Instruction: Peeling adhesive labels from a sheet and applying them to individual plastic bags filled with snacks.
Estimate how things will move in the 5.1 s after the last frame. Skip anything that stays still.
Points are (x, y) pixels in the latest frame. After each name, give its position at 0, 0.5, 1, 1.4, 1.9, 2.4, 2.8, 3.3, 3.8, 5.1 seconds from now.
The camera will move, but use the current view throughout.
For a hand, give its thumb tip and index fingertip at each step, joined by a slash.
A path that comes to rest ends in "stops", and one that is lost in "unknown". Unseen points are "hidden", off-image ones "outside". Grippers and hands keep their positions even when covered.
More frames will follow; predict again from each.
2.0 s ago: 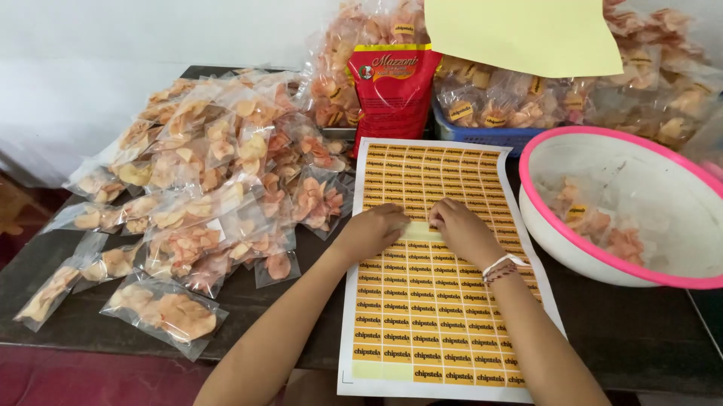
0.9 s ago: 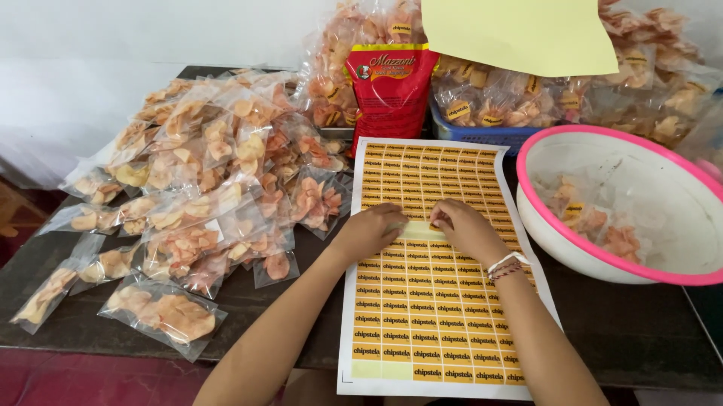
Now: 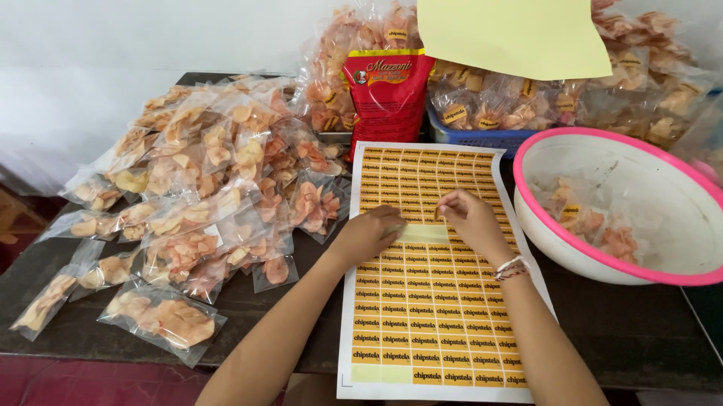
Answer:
yellow chipstela label: (438, 214) (415, 224) (411, 227) (412, 219) (412, 217) (413, 216) (418, 213) (419, 198) (421, 195) (424, 201)
small clear bag of chips: (307, 203) (307, 203) (307, 203) (307, 203) (307, 203) (307, 203) (307, 201) (307, 199) (340, 175) (400, 215)
left hand: (398, 235)/(407, 225) (409, 220)/(413, 213) (410, 222)/(413, 218) (406, 217)/(411, 214) (405, 212)/(407, 208) (405, 212)/(408, 206) (350, 183)/(344, 162) (320, 197)/(308, 162) (350, 178)/(331, 144) (394, 206)/(401, 182)
right hand: (442, 210)/(440, 205) (415, 227)/(409, 211) (415, 229)/(408, 200) (412, 229)/(410, 199) (413, 229)/(411, 200) (413, 228)/(414, 201) (420, 225)/(418, 200) (424, 217)/(428, 186) (404, 225)/(413, 190) (408, 216)/(415, 210)

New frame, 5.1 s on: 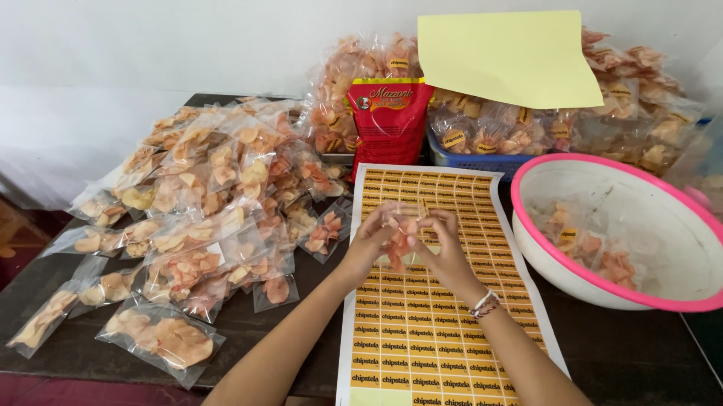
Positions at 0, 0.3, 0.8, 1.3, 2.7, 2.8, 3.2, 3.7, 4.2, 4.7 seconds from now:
yellow chipstela label: (425, 222) (427, 215) (426, 208) (431, 210) (430, 208) (430, 208) (434, 209) (435, 210) (418, 228) (416, 231)
small clear bag of chips: (401, 236) (408, 235) (407, 232) (411, 234) (415, 229) (414, 229) (413, 230) (403, 231) (398, 230) (402, 236)
left hand: (396, 226)/(402, 203) (412, 242)/(408, 211) (409, 235)/(411, 213) (394, 222)/(403, 215) (405, 237)/(406, 217) (403, 237)/(405, 216) (395, 219)/(408, 216) (406, 234)/(406, 218) (399, 226)/(400, 224) (408, 229)/(411, 229)
right hand: (409, 236)/(416, 231) (412, 236)/(420, 233) (412, 233)/(418, 229) (416, 230)/(423, 229) (424, 224)/(427, 229) (424, 226)/(426, 228) (423, 226)/(427, 229) (436, 216)/(443, 201) (421, 229)/(421, 224) (416, 234)/(415, 229)

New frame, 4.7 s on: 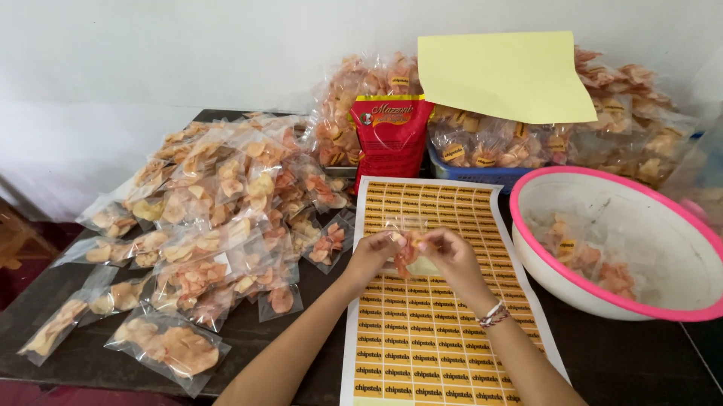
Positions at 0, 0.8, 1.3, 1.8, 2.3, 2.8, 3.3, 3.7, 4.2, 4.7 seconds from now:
yellow chipstela label: (418, 242) (426, 221) (432, 225) (442, 223) (441, 212) (433, 225) stops
small clear bag of chips: (404, 247) (405, 244) (413, 240) (420, 237) (401, 234) (412, 238) (408, 241) (406, 239) (409, 241) (407, 245)
left hand: (411, 240)/(413, 240) (404, 237)/(406, 226) (400, 239)/(397, 220) (421, 259)/(415, 230) (401, 246)/(401, 226) (410, 250)/(414, 227) (414, 250)/(414, 227) (410, 249)/(413, 223) (410, 243)/(413, 232) (405, 238)/(411, 242)
right hand: (418, 245)/(417, 240) (421, 238)/(424, 225) (424, 238)/(428, 244) (428, 237)/(432, 242) (428, 234)/(429, 223) (420, 238)/(423, 239) (417, 239)/(421, 235) (421, 237)/(422, 239) stops

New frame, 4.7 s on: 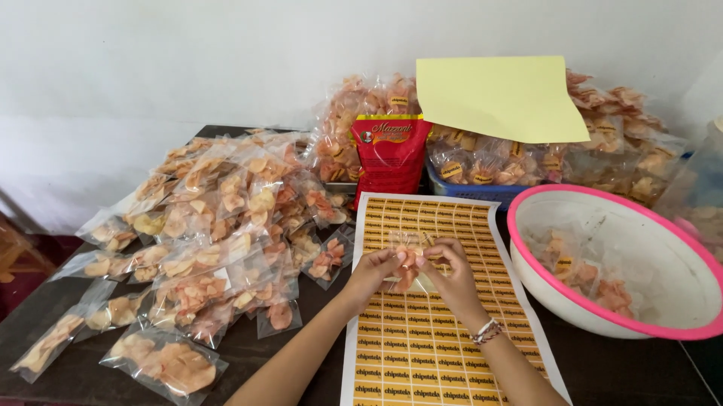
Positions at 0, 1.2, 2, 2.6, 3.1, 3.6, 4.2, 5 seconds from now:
yellow chipstela label: (428, 239) (415, 247) (426, 244) (438, 241) (420, 258) (416, 265) (415, 266) (423, 267)
small clear bag of chips: (407, 262) (394, 262) (399, 254) (399, 249) (407, 254) (410, 261) stops
left hand: (405, 255)/(411, 258) (398, 241)/(401, 242) (375, 230)/(393, 232) (405, 263)/(401, 243) (415, 271)/(411, 249) (417, 279)/(412, 248) stops
right hand: (417, 256)/(422, 259) (405, 270)/(412, 273) (419, 259)/(423, 270) (436, 248)/(449, 234) (421, 259)/(422, 253) (416, 266)/(415, 263) (414, 268)/(412, 264) (413, 271)/(413, 265)

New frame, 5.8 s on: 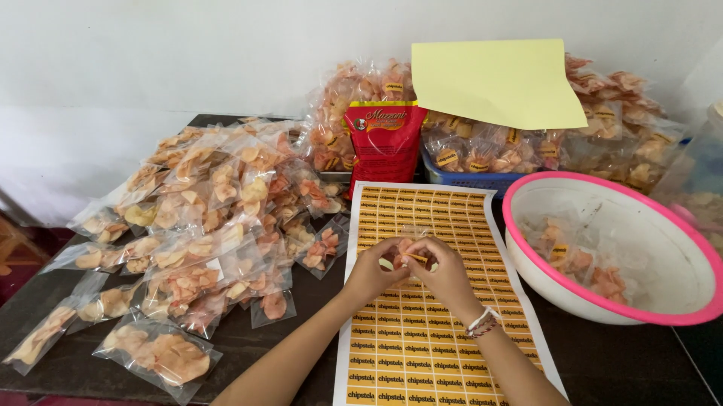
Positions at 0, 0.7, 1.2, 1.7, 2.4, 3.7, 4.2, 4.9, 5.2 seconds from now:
yellow chipstela label: (417, 257) (416, 255) (416, 255) (409, 246) stops
left hand: (413, 271)/(407, 242) (413, 270)/(410, 241) (407, 252)/(410, 237) (399, 243)/(408, 233) (396, 241)/(409, 230) (413, 254)/(411, 232) (406, 249)/(412, 232) (403, 244)/(410, 231) (399, 243)/(410, 232)
right hand: (404, 260)/(407, 254) (407, 257)/(420, 242) (409, 259)/(421, 235) (413, 250)/(425, 229) (413, 246)/(431, 229) (415, 245)/(417, 240) stops

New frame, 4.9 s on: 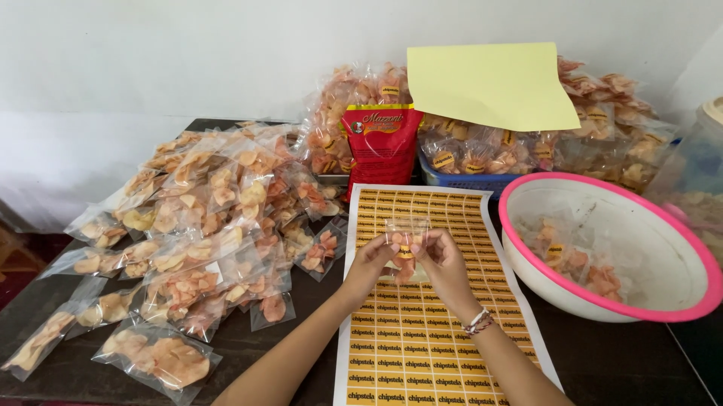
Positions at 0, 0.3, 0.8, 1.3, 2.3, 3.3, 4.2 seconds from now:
left hand: (401, 246)/(408, 233) (397, 244)/(408, 233) (410, 256)/(408, 233) stops

